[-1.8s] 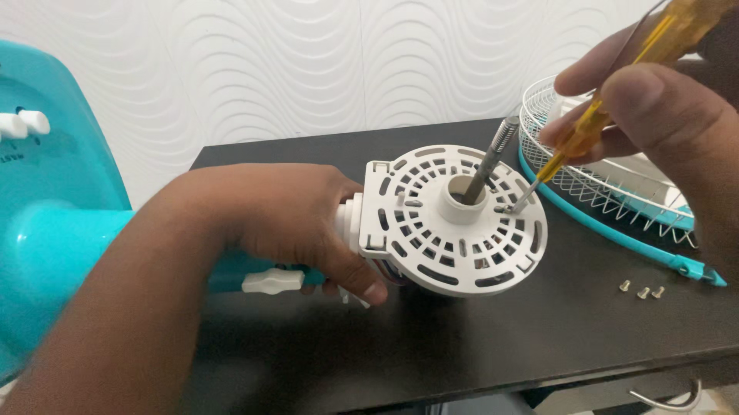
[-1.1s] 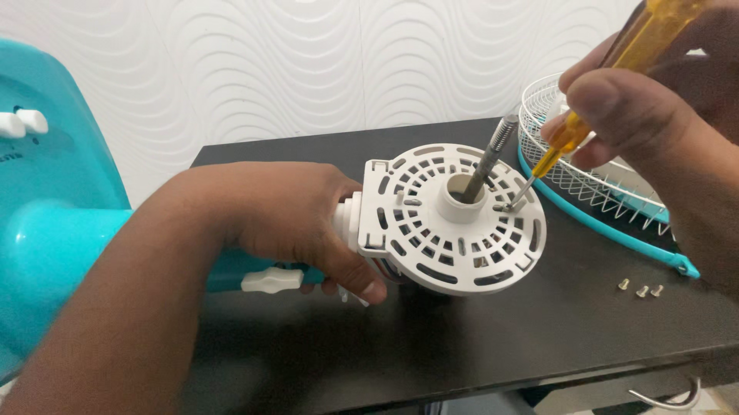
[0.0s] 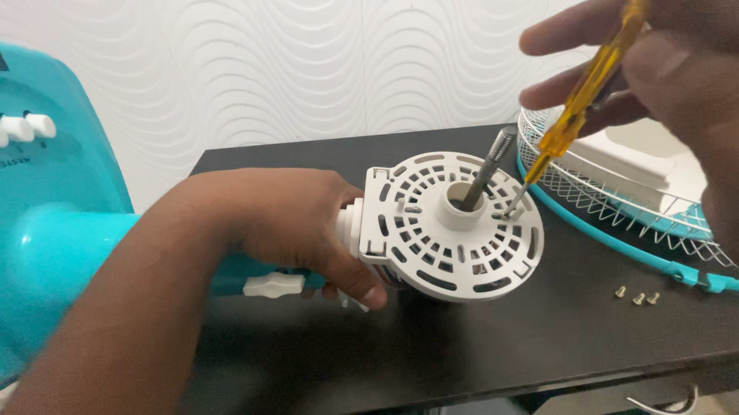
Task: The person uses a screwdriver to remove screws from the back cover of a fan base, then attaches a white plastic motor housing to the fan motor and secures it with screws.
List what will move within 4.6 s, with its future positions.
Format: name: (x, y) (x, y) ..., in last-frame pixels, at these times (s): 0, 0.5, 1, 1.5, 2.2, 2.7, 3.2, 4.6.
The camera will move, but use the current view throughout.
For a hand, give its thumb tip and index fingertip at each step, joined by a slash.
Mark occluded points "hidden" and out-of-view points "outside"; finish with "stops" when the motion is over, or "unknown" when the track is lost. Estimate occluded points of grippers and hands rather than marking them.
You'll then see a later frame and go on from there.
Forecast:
yellow screwdriver: (578, 106) (575, 108) (561, 111) (545, 101) (537, 116) (551, 186) (561, 239) (549, 227)
round white slotted motor cover: (455, 225) (457, 225) (453, 222) (455, 223) (451, 229) (445, 219) (445, 229) (444, 241)
teal fan body with motor: (89, 250) (91, 252) (88, 250) (85, 250) (78, 245) (48, 243) (58, 247) (12, 248)
small silver screw: (506, 217) (507, 216) (502, 213) (506, 215) (524, 226) (539, 236) stops
left hand: (373, 311)/(356, 273) (374, 309)/(357, 275) (374, 308)/(355, 273) (372, 309)/(356, 273) (365, 292)/(386, 177) (347, 294)/(370, 230) (343, 300)/(363, 243) (323, 303)/(330, 258)
right hand: (620, 62)/(573, 65) (610, 73)/(574, 78) (565, 83)/(562, 79) (568, 82)/(546, 72) (555, 104)/(536, 85) (606, 86)/(574, 105) (502, 247)/(524, 281) (446, 333)/(497, 173)

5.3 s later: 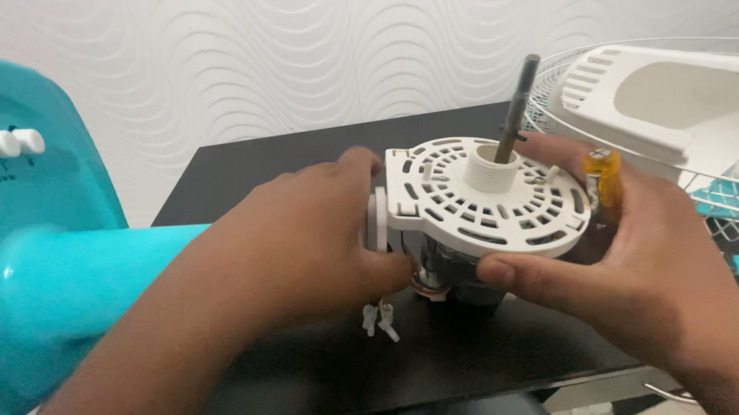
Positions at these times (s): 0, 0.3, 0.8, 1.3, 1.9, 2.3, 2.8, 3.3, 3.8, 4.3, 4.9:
yellow screwdriver: (604, 187) (600, 186) (601, 199) (612, 208) (605, 225) (601, 228) (610, 167) (600, 155) (609, 156) stops
round white slotted motor cover: (488, 194) (486, 191) (482, 199) (486, 211) (481, 226) (481, 230) (483, 232) (486, 228) (492, 228) (488, 230) (492, 225)
teal fan body with motor: (92, 277) (83, 270) (64, 255) (73, 260) (82, 266) (92, 265) (96, 266) (96, 265) (96, 269) stops
left hand: (411, 272)/(362, 184) (429, 247)/(373, 150) (402, 241)/(379, 163) (408, 266)/(381, 164) (419, 301)/(389, 175) (416, 295)/(395, 172) (415, 309)/(401, 173) (416, 306)/(400, 165) (415, 305)/(403, 162) (413, 308)/(400, 155) (412, 300)/(396, 150)
right hand: (484, 278)/(543, 163) (499, 259)/(536, 167) (506, 261)/(537, 174) (508, 279)/(551, 181) (503, 319)/(547, 174) (503, 324)/(552, 177) (564, 168)/(543, 196) (543, 157)/(522, 193) (553, 165)/(535, 199) (546, 164)/(522, 194) (552, 159)/(535, 187)

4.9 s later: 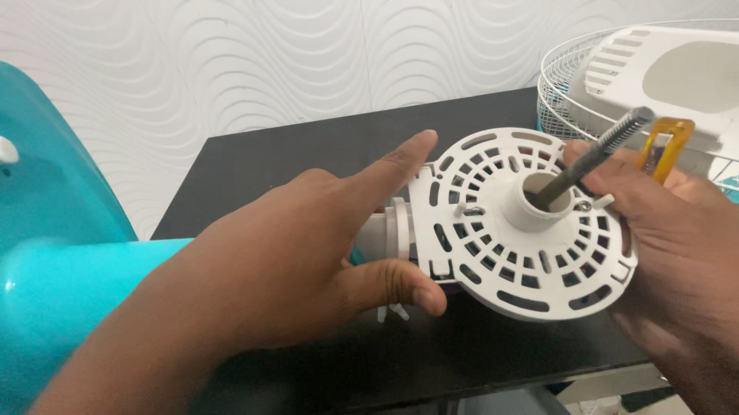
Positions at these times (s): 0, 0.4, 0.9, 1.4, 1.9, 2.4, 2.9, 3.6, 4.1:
yellow screwdriver: (665, 151) (667, 151) (651, 151) (711, 88) (671, 131) outside outside outside (727, 84)
teal fan body with motor: (87, 280) (85, 282) (82, 286) (67, 289) (68, 289) (62, 294) stops
left hand: (441, 311)/(417, 140) (441, 308)/(413, 141) (439, 306)/(409, 140) (436, 304)/(407, 137) (432, 300)/(405, 143) (438, 301)/(410, 137) (439, 304)/(410, 137) (436, 304)/(406, 139) (432, 295)/(406, 138)
right hand: (594, 149)/(569, 179) (599, 156)/(572, 188) (617, 161)/(577, 194) (718, 79)/(714, 102) (678, 112)/(690, 119) (653, 107)/(661, 133) (661, 106)/(675, 132) (638, 108)/(666, 141) (647, 117)/(633, 114)

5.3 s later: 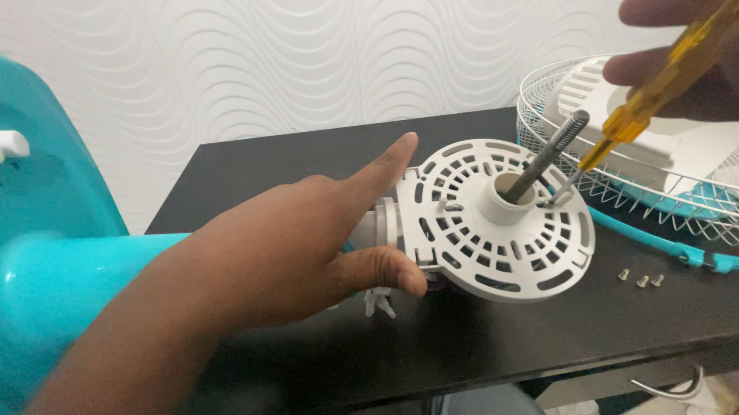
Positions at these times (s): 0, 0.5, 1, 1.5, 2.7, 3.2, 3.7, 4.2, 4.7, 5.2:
yellow screwdriver: (652, 95) (653, 91) (627, 99) (634, 98) (643, 98) (650, 98) (639, 99) (636, 95) (647, 97) (668, 81)
left hand: (424, 289)/(395, 148) (428, 290)/(399, 150) (432, 289)/(412, 159) (434, 281)/(411, 164) (434, 281)/(415, 158) stops
right hand: (640, 95)/(622, 75) (643, 88)/(624, 69) (649, 84)/(629, 62) (643, 89)/(623, 66) (634, 84)/(629, 88) (642, 80)/(614, 75) (616, 64)/(578, 81) (642, 90)/(610, 79) (658, 75)/(615, 85) (637, 86)/(605, 90)

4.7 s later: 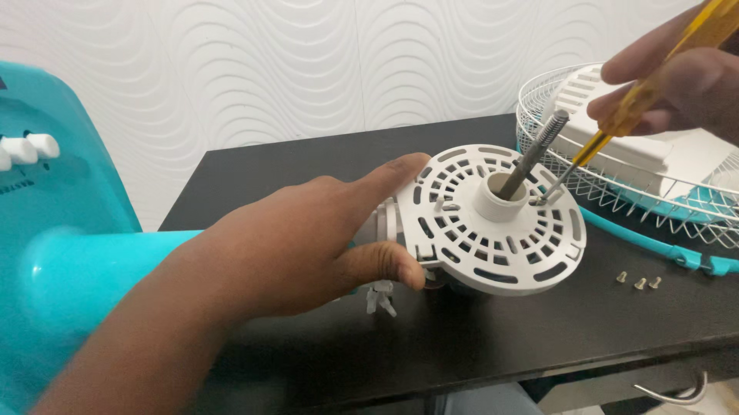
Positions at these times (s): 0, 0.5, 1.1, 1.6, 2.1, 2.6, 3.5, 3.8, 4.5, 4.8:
yellow screwdriver: (636, 101) (655, 85) (611, 163) (601, 175) (637, 147) (608, 181) (647, 149) (635, 186) (632, 185) (625, 181)
round white slotted motor cover: (493, 217) (493, 219) (493, 221) (491, 220) (491, 220) (496, 221) (521, 218) (509, 229) (506, 218) (503, 218)
left hand: (429, 280)/(410, 161) (429, 280)/(409, 162) (430, 285)/(411, 163) (431, 283)/(412, 162) (429, 283)/(410, 162) (431, 286)/(413, 160) (428, 281)/(403, 181) (428, 327)/(388, 197) (440, 316)/(387, 193) (448, 274)/(422, 150)
right hand: (645, 80)/(606, 90) (625, 91)/(596, 95) (542, 204)/(557, 200) (568, 188)/(560, 183) (590, 171)/(572, 191) (559, 173)/(528, 215) (582, 166)/(561, 212) (581, 190)/(556, 230) (576, 181)/(559, 228) (576, 184)/(556, 232)

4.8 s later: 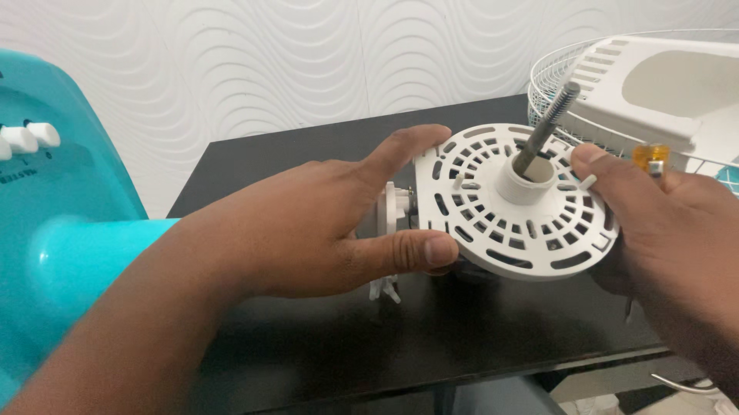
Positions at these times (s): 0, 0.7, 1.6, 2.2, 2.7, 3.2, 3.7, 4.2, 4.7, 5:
yellow screwdriver: (651, 161) (651, 166) (657, 149) (692, 127) (725, 107) (713, 119) (689, 176) (697, 131) (679, 142) (674, 147)
teal fan body with motor: (100, 256) (105, 258) (108, 252) (108, 250) (112, 245) (111, 251) (111, 254) (108, 248) (116, 242) (114, 242)
small silver screw: hidden hidden hidden (596, 104) (570, 167) (562, 174) (575, 184) (559, 165) (551, 193) (552, 194)
left hand: (459, 257)/(433, 129) (457, 270)/(425, 152) (459, 257)/(419, 153) (452, 260)/(415, 155) (449, 260)/(421, 146) (445, 263)/(412, 161) (440, 265)/(406, 160) (437, 266)/(404, 158) (433, 271)/(414, 154) (440, 278)/(419, 152)
right hand: (597, 165)/(573, 217) (599, 167)/(568, 218) (623, 156)/(579, 217) (608, 112)/(590, 108) (581, 174)/(583, 161) (580, 180)/(582, 167) (604, 195)/(603, 178) (581, 168)/(579, 162) (571, 202)/(577, 186) (562, 205)/(571, 191)

